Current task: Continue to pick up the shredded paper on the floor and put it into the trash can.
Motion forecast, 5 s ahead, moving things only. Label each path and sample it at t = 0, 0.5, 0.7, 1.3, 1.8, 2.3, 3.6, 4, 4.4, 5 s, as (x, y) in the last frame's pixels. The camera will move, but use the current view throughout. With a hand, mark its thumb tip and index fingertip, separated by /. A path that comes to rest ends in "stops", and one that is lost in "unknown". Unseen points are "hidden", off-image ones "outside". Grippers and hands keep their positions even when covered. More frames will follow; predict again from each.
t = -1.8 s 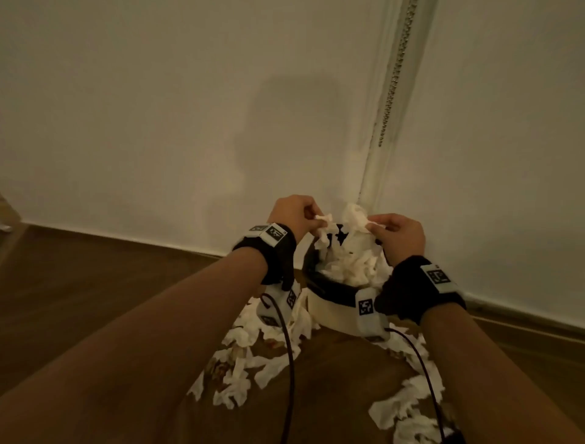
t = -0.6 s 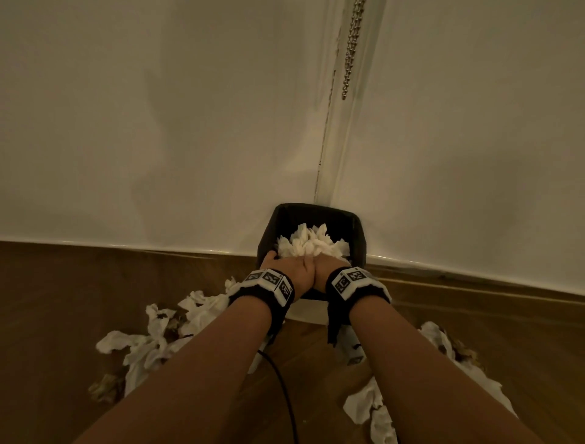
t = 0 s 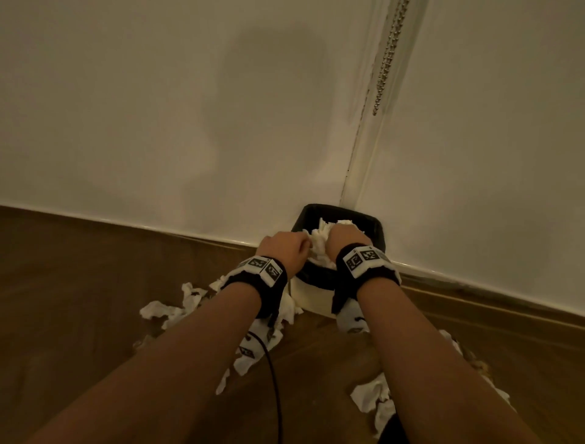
white paper strip with brown wad: hidden (168, 360) (168, 360) (168, 360) (168, 357) (173, 347) (297, 245) (396, 199) (418, 154) (355, 202)
small white paper wad: hidden (205, 384) (205, 384) (200, 383) (201, 377) (204, 362) (336, 244) (410, 232) (451, 216) (419, 227)
left hand: (308, 240)/(305, 245) (171, 312)/(180, 309) (143, 348)/(146, 345) (140, 390)/(120, 357) (177, 360)/(165, 332) (167, 362)/(165, 353) (266, 255)/(294, 251) (359, 215)/(359, 225) (388, 176)/(385, 204) (343, 201)/(347, 186)
right hand: (323, 241)/(334, 232) (228, 284)/(232, 292) (202, 331)/(200, 324) (201, 390)/(202, 356) (207, 376)/(203, 369) (205, 359)/(209, 355) (327, 244)/(330, 230) (380, 234)/(380, 217) (445, 210)/(432, 201) (430, 226)/(409, 211)

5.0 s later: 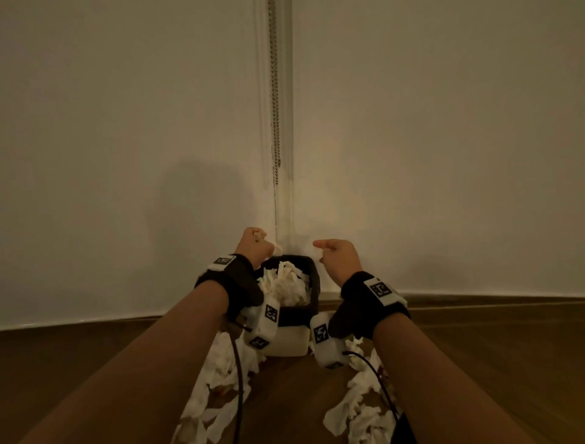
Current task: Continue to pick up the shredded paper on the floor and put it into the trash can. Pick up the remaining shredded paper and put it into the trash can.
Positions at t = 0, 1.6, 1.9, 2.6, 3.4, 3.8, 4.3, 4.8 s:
handful of paper scraps: hidden hidden hidden hidden (148, 421) (179, 437) (166, 433) (150, 433)
left hand: (267, 248)/(267, 237) (273, 305)/(267, 300) (277, 298)/(269, 291) (200, 330)/(201, 336) (185, 419)/(167, 417) (184, 426)/(169, 426) (161, 420)/(163, 423) (152, 430)/(156, 413)
right hand: (329, 252)/(315, 245) (278, 322)/(282, 317) (281, 320)/(283, 306) (227, 312)/(241, 321) (219, 398)/(225, 407) (223, 399)/(227, 412) (227, 395)/(232, 408) (205, 433)/(208, 415)

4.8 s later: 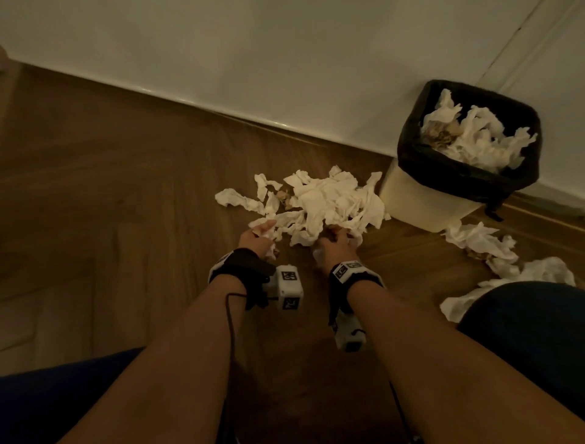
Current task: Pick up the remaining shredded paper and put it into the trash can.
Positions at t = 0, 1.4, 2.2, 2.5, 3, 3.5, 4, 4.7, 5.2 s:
handful of paper scraps: (268, 238) (431, 109) hidden hidden hidden hidden hidden hidden hidden
handful of white paper shreds: (322, 249) (540, 123) hidden hidden hidden hidden hidden hidden hidden
long white paper strip: hidden hidden hidden hidden hidden (312, 227) (308, 223) (320, 194) (459, 78)
left hand: (270, 237)/(273, 223) (443, 111)/(435, 83) (475, 145)/(460, 137) (468, 149)/(454, 150) (368, 153)/(371, 139) (285, 265)/(269, 251) (269, 251)/(272, 247) (288, 226)/(280, 211) (364, 128)/(372, 122)
right hand: (315, 259)/(317, 245) (548, 116)/(542, 109) (473, 179)/(469, 176) (468, 173)/(462, 161) (429, 116)/(422, 114) (325, 190)/(318, 190) (309, 236)/(306, 231) (334, 193)/(333, 190) (479, 76)/(473, 75)

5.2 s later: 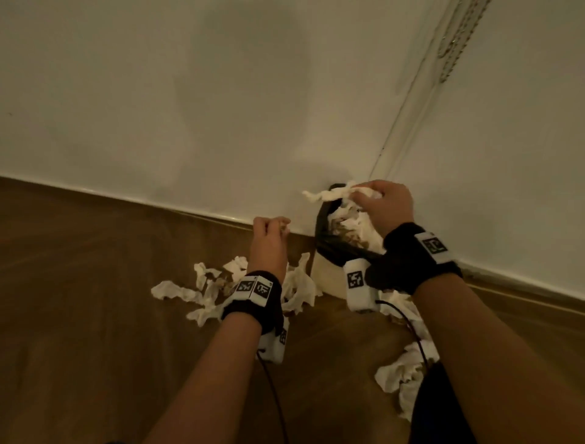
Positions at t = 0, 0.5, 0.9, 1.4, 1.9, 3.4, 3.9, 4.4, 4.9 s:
long white paper strip: (340, 193) (406, 207) (380, 206) (377, 206) (374, 206) hidden hidden hidden hidden
twisted white paper piece: (205, 314) (205, 314) (205, 314) (205, 314) hidden (172, 325) (185, 290) (321, 200) (365, 231)
crumpled brown paper wad: (222, 283) (222, 283) (222, 283) (222, 283) (222, 283) (219, 275) (239, 252) (350, 201) (378, 239)
left hand: (282, 226)/(289, 220) (353, 221)/(361, 211) (374, 241)/(370, 215) (327, 242)/(321, 219) (232, 296)/(217, 274) (167, 324)/(164, 310) (189, 279)/(198, 287) (316, 209)/(325, 192) (355, 231)/(361, 228)
right hand: (354, 191)/(351, 189) (415, 203)/(410, 203) (391, 222)/(384, 201) (358, 198)/(356, 198) (265, 260)/(266, 266) (222, 279)/(217, 277) (236, 251)/(231, 242) (350, 198)/(352, 193) (385, 235)/(379, 232)

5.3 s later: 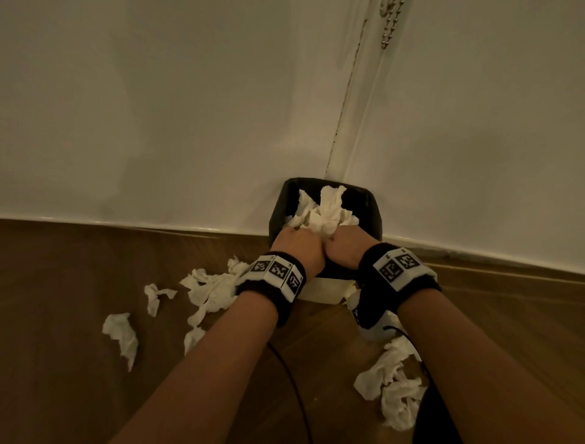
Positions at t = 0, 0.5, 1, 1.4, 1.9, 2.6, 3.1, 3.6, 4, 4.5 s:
tapered white paper piece: (122, 335) (122, 335) (122, 335) (122, 335) (118, 329) (135, 345) (175, 280) (302, 209) (333, 238) hidden
small forked white paper scrap: (156, 297) (156, 297) (156, 297) (156, 297) (156, 297) (153, 307) (207, 247) (332, 200) (352, 246) hidden
left hand: (319, 245)/(316, 250) (313, 233)/(318, 229) (200, 280)/(193, 258) (203, 340)/(158, 301) (159, 337)/(147, 331) (131, 345)/(135, 332) (169, 277)/(167, 270) (295, 213)/(306, 192) (330, 239)/(336, 237) (337, 248)/(333, 242)
right hand: (328, 240)/(332, 248) (330, 216)/(336, 231) (244, 216)/(243, 212) (174, 284)/(167, 259) (169, 326)/(158, 297) (162, 314)/(165, 311) (201, 249)/(190, 245) (337, 205)/(332, 199) (356, 233)/(350, 238) (340, 250)/(339, 250)

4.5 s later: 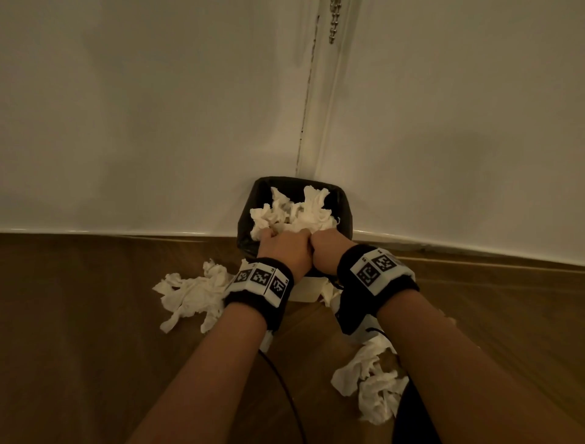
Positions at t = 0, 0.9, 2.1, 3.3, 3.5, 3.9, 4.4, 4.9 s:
crumpled white paper shred: hidden hidden (168, 308) (257, 214) (269, 219) (280, 231) hidden hidden
broad white paper shred: hidden (240, 289) (240, 293) (336, 205) (333, 213) (300, 227) hidden hidden
left hand: (309, 245)/(306, 240) (210, 285)/(210, 279) (170, 303)/(175, 309) (260, 201)/(255, 197) (273, 218)/(273, 207) (281, 236)/(287, 228) (289, 253)/(289, 232) (281, 235)/(281, 245)
right hand: (311, 248)/(311, 247) (231, 207)/(243, 225) (239, 327)/(243, 315) (337, 216)/(338, 202) (337, 222)/(340, 210) (304, 235)/(297, 221) (300, 240)/(305, 237) (289, 232)/(297, 247)

